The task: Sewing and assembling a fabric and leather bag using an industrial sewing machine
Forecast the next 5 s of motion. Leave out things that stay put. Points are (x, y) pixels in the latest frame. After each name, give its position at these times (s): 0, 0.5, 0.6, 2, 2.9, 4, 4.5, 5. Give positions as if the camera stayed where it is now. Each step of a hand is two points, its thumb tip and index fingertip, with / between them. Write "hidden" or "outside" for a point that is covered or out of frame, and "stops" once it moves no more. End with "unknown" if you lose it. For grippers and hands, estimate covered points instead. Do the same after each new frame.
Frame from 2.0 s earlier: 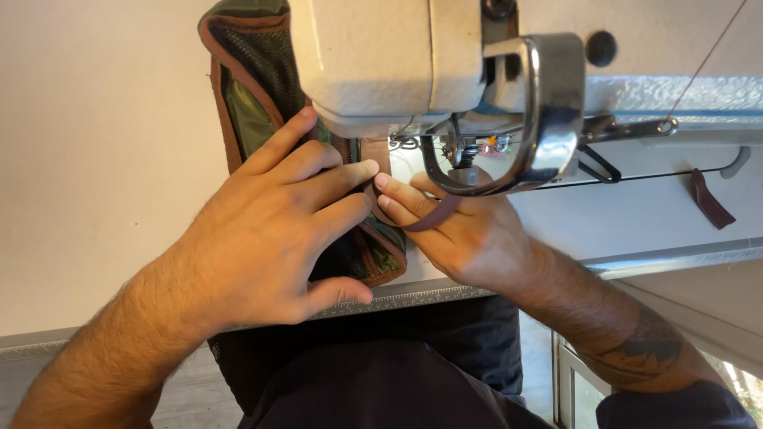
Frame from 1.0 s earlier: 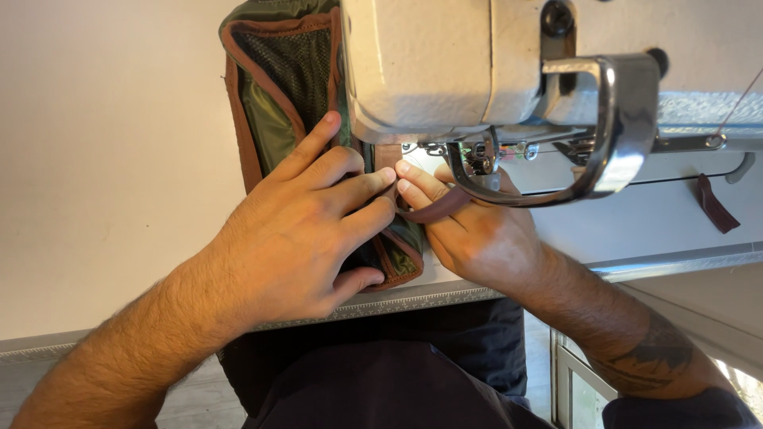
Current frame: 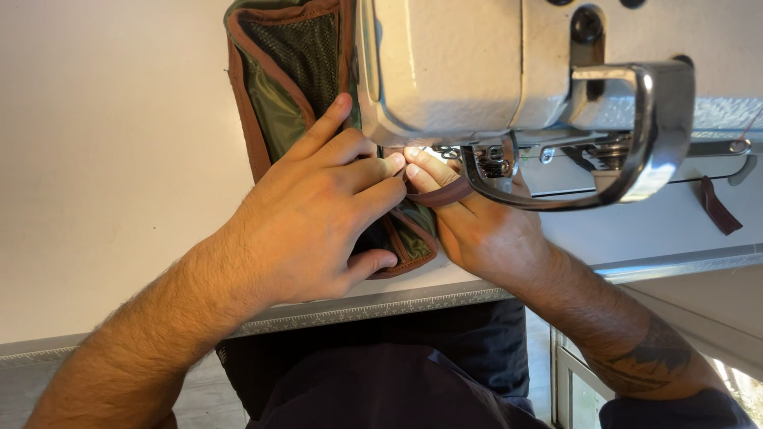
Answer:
long brown binding strip: (444, 195) (438, 200) (438, 198) (422, 288) (427, 285) (427, 271) stops
left hand: (389, 265)/(394, 196) (359, 270)/(408, 195) (360, 271)/(392, 206) (377, 205)/(379, 187) (385, 197)/(385, 170) (379, 181)/(366, 180) (372, 171)/(384, 163) (376, 184)/(374, 173)
right hand: (432, 202)/(406, 170) (458, 223)/(456, 194) (433, 253)/(437, 213) (445, 199)/(415, 187) (430, 199)/(407, 175) (434, 197)/(408, 168) (427, 212)/(407, 184) (429, 208)/(413, 175)

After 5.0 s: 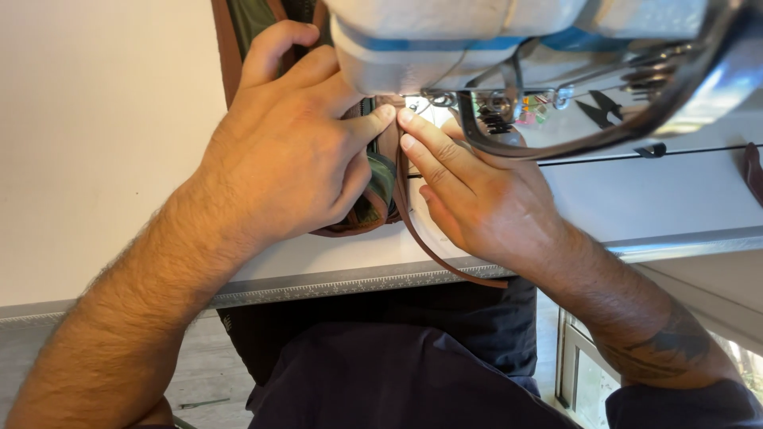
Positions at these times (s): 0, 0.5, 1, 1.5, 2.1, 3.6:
green fabric bag with brown trim: (316, 89) (309, 87) (307, 80) (311, 78) (309, 70) (291, 47)
long brown binding strip: (423, 247) (424, 238) (431, 229) (439, 225) stops
left hand: (366, 146)/(365, 133) (372, 142)/(359, 136) (365, 138)/(362, 132) (367, 135)/(359, 137) (365, 124)/(367, 119) (364, 127)/(352, 130)
right hand: (426, 174)/(408, 137) (423, 173)/(405, 133) (421, 174)/(409, 128) (460, 156)/(483, 121) (456, 148)/(484, 143) unknown

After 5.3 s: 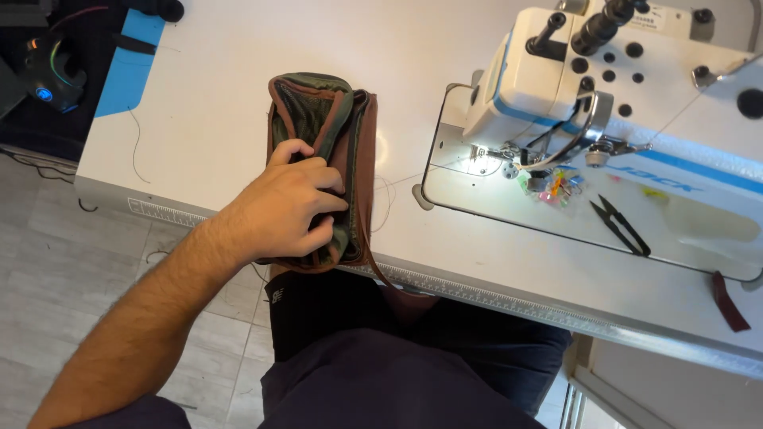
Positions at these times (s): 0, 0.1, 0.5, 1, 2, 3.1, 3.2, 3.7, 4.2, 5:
green fabric bag with brown trim: (320, 173) (320, 173) (316, 174) (310, 205) (330, 219) (332, 217) (331, 220) (337, 218) stops
long brown binding strip: (379, 274) (381, 277) (377, 275) (415, 288) hidden (471, 257) stops
black thread snips: (621, 226) (621, 226) (617, 236) (645, 270) (408, 199) (406, 184) (409, 193) (573, 274) (591, 259) (592, 255)
left hand: (330, 220)/(339, 213) (335, 213)/(340, 206) (371, 202)/(375, 167) (377, 215)/(361, 203) (412, 180)/(403, 179) (415, 172)/(402, 171) (414, 166)/(401, 167) (366, 137)/(365, 119) (450, 158)/(438, 151) (470, 225)/(468, 225)

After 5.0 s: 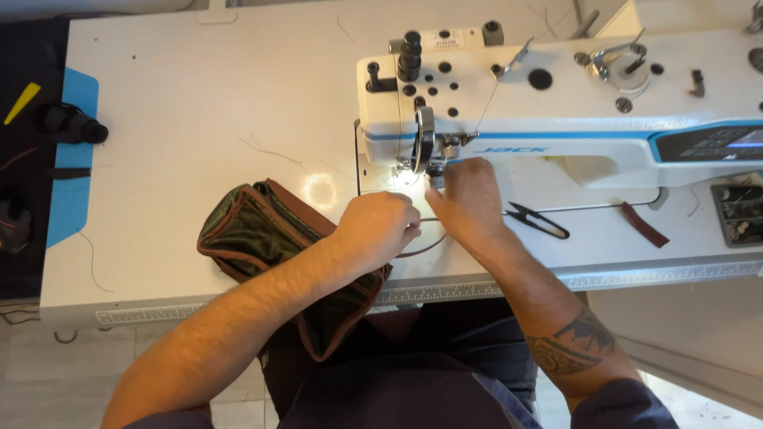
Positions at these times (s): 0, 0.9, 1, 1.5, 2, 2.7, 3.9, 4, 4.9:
green fabric bag with brown trim: (292, 260) (291, 255) (289, 248) (241, 216) (246, 210) (251, 214) (240, 214) (239, 213) (246, 213)
long brown binding strip: (423, 249) (423, 249) (423, 249) (423, 249) (339, 304) (298, 139) (296, 150) (298, 150) (518, 279)
black thread snips: (538, 220) (538, 220) (538, 220) (531, 222) (502, 231) (325, 212) (308, 207) (307, 205) (547, 189)
left hand: (411, 227)/(410, 227) (340, 309)/(370, 279) (345, 311)/(371, 283) (247, 317)/(261, 292) (309, 280)/(307, 278) (288, 185)/(276, 200) (288, 178)/(260, 197) (291, 178)/(262, 196) (475, 292)/(480, 284)
right hand: (424, 191)/(443, 191) (474, 93)/(481, 87) (485, 91)/(491, 83) (522, 239)/(532, 221) (508, 241)/(504, 228) (320, 218)/(328, 203) (296, 215)/(306, 205) (295, 212)/(314, 208) (526, 192)/(540, 180)

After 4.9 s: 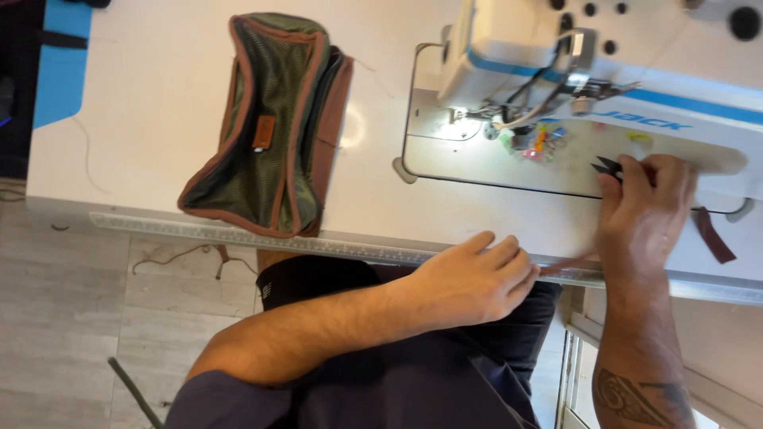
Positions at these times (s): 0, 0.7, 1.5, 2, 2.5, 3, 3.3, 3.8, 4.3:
green fabric bag with brown trim: (274, 129) (288, 122) (387, 135) (385, 134) (382, 133) (376, 130) (372, 131) (368, 131) (374, 131)
left hand: (523, 272)/(531, 264) (304, 145)/(321, 100) (403, 157)/(421, 151) (407, 174)/(413, 165) (406, 165)/(404, 166) (403, 162)/(399, 153) (400, 152)/(393, 154) (386, 152)/(395, 158) (398, 155)/(400, 160)
right hand: (601, 170)/(622, 159) (497, 191)/(506, 177) (429, 190)/(432, 168) (430, 190)/(431, 168) (426, 197)/(431, 172) (436, 176)/(437, 161) (416, 150)/(423, 143) (415, 150)/(422, 165) (424, 171)/(419, 150)

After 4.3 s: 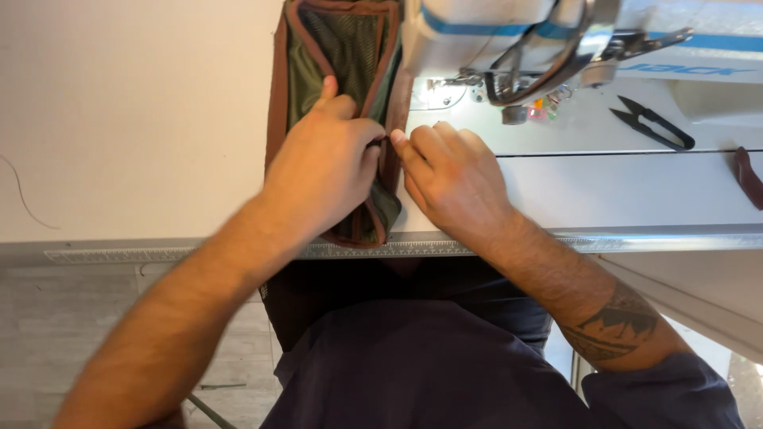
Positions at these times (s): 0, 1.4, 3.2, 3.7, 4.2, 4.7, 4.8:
green fabric bag with brown trim: (337, 117) (379, 122) (378, 114) (381, 111) (377, 107) (382, 116) (380, 114)
left hand: (372, 141)/(376, 146) (422, 129)/(424, 142) (403, 128)/(415, 128) (415, 126)/(425, 125) (424, 125)/(426, 125) (418, 124)/(420, 132) (419, 120)/(419, 130)
right hand: (406, 155)/(396, 131) (461, 151)/(440, 113) unknown

